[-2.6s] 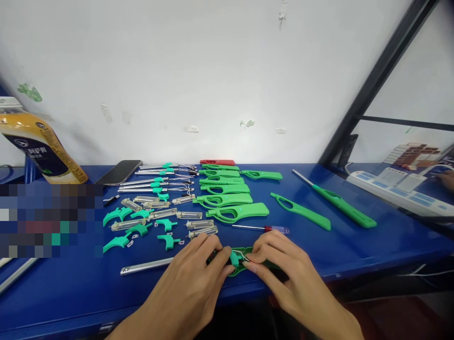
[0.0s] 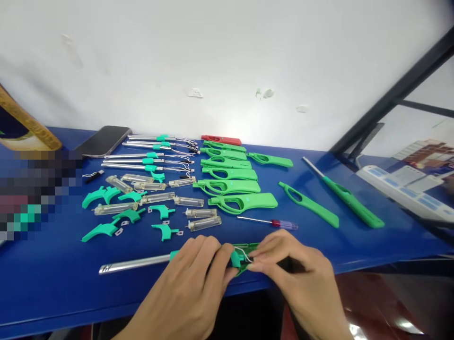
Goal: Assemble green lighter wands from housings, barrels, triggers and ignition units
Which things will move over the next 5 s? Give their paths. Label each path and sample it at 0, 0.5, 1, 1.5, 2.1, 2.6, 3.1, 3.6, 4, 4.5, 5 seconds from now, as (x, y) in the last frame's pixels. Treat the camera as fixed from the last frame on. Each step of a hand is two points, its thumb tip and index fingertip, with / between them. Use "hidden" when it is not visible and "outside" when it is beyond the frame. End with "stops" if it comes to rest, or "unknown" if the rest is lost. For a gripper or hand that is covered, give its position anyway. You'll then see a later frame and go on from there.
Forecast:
green lower housing half: (253, 255) (260, 262) (257, 263) (252, 266) (250, 266) (249, 267) (247, 272) (246, 273) (247, 278) stops
clear gas reservoir: (204, 224) (204, 224) (204, 224) (204, 224) (204, 224) (204, 224) (204, 224) (204, 224) (203, 227) (203, 218) (227, 190)
left hand: (231, 273)/(233, 256) (232, 272)/(236, 256) (228, 270)/(238, 254) (190, 264)/(212, 245) (168, 259)/(205, 254) (168, 262)/(203, 265) (164, 261)/(201, 259) (159, 266)/(200, 260) (162, 255)/(190, 246) (130, 212)/(143, 223) (166, 229)/(175, 233)
right hand: (249, 258)/(259, 274) (248, 263)/(253, 268) (250, 269)/(253, 273) (250, 270)/(249, 259) (250, 270)/(248, 265) (250, 271)/(247, 267) (258, 261)/(247, 257) (256, 251)/(244, 247) (215, 232)/(207, 228) (217, 217)/(214, 219) (227, 196)/(222, 186)

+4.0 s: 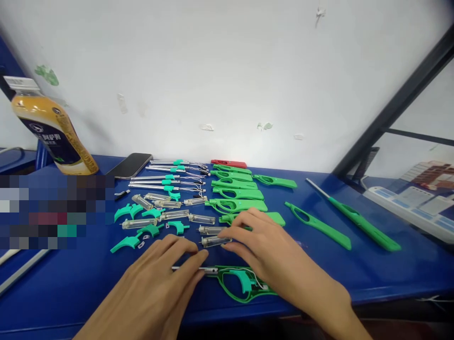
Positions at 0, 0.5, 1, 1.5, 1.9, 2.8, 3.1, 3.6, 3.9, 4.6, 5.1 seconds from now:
clear gas reservoir: (216, 241) (216, 232) (238, 205) (237, 205) (236, 206) (239, 204) (236, 212) (237, 211) (238, 211) (232, 210) (231, 213)
small metal valve lever: (194, 248) (194, 248) (193, 248) (195, 244) (201, 231) (217, 201) (213, 203) (222, 207) (223, 207) (222, 208) hidden
left hand: (183, 262)/(206, 257) (156, 223)/(164, 234) (183, 242)/(190, 246) (188, 246)/(196, 246) (188, 242)/(191, 250) (210, 196)/(218, 203) (216, 190)/(214, 198) (228, 197)/(225, 207) (227, 196)/(225, 202) (225, 199)/(228, 210) (209, 200)/(212, 234)
right hand: (228, 245)/(220, 241) (229, 231)/(226, 233) (239, 210)/(234, 201) (237, 211)/(234, 206) (237, 211)/(233, 209) (239, 209)/(232, 203) (236, 219)/(237, 215) (238, 216)/(244, 220) (240, 214)/(244, 218) (241, 211)/(226, 200) (251, 208)/(222, 200)

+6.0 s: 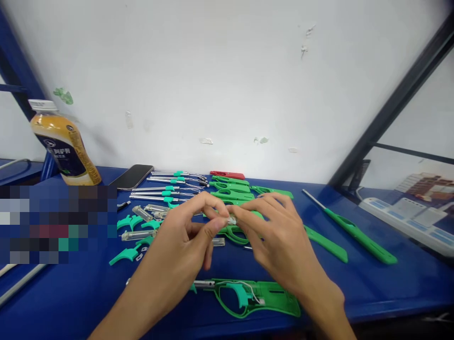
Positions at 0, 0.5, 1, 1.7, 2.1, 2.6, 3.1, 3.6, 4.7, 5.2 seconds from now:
clear gas reservoir: (233, 222) (277, 262) (277, 305) (271, 297) (271, 296) (280, 254) (263, 274) stops
small metal valve lever: hidden (270, 266) (272, 314) (265, 306) (266, 303) (274, 254) (252, 275) stops
left hand: (229, 214)/(225, 223) (217, 277)/(232, 279) (214, 292)/(234, 294) (212, 293)/(232, 294) (232, 274)/(241, 281) (227, 277)/(242, 279) (233, 280)/(244, 284) (232, 280)/(245, 283) (236, 280)/(248, 288) (236, 282)/(249, 289)
right hand: (244, 215)/(227, 211) (270, 261)/(264, 263) (268, 277)/(252, 285) (259, 272)/(249, 277) (257, 270)/(250, 278) (282, 260)/(273, 248) (266, 270)/(256, 270) (264, 273)/(255, 275) stops

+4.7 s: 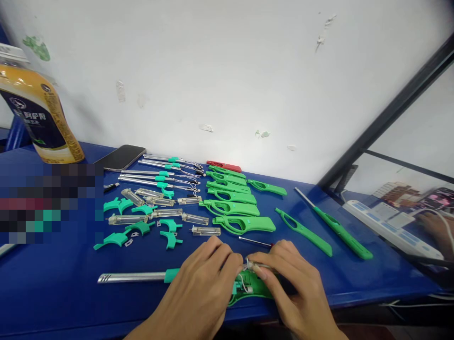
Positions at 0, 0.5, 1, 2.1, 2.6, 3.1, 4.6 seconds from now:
clear gas reservoir: (256, 266) (257, 267) (257, 264) (254, 278) (256, 277) (257, 277) (249, 281)
green upper housing half: (305, 232) (305, 232) (305, 232) (305, 232) (305, 232) (305, 232) (264, 284)
left hand: (231, 269)/(241, 277) (230, 271)/(242, 278) (236, 279)/(242, 270) (239, 288)/(242, 277) (238, 286)/(241, 284) (239, 288)/(243, 283) (200, 267)/(222, 249)
right hand: (259, 264)/(249, 264) (259, 265)/(248, 265) (258, 258)/(247, 256) (256, 275)/(243, 268) (255, 274)/(244, 270) (262, 275)/(250, 263) (283, 299)/(266, 278)

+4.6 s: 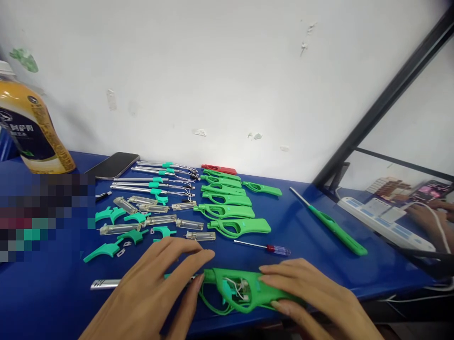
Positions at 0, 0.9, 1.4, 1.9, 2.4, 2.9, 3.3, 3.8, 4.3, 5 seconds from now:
green upper housing half: (259, 288) (241, 292) (241, 291) (240, 286) (241, 280) (240, 284) (239, 290) (268, 256) (262, 252) (253, 247)
left hand: (193, 274)/(215, 254) (171, 277)/(203, 284) (170, 279)/(200, 286) (184, 287)/(196, 259) (190, 269)/(195, 290) (189, 271)/(192, 294) (189, 274)/(190, 274) (182, 278)/(204, 267) (182, 278)/(210, 283) (187, 278)/(194, 281)
right hand: (278, 302)/(260, 282) (253, 302)/(238, 285) (252, 303)/(238, 289) (256, 296)/(240, 280) (257, 292)/(243, 277) (256, 290)/(245, 278) (255, 294)/(244, 289) (282, 269)/(269, 251) unknown

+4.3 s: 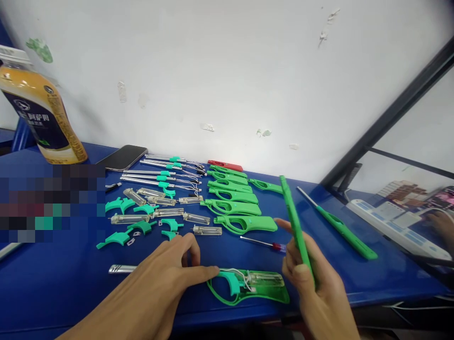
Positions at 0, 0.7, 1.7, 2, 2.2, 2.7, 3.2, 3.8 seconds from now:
green upper housing half: (270, 249) (262, 244) (254, 242) (260, 242) (276, 242) (299, 232) (251, 282) (249, 286)
left hand: (189, 269)/(216, 275) (194, 269)/(201, 273) (195, 274)/(208, 287) (186, 276)/(215, 286) (186, 270)/(213, 286) (184, 278)/(209, 287) (194, 274)/(213, 244) (187, 273)/(217, 263)

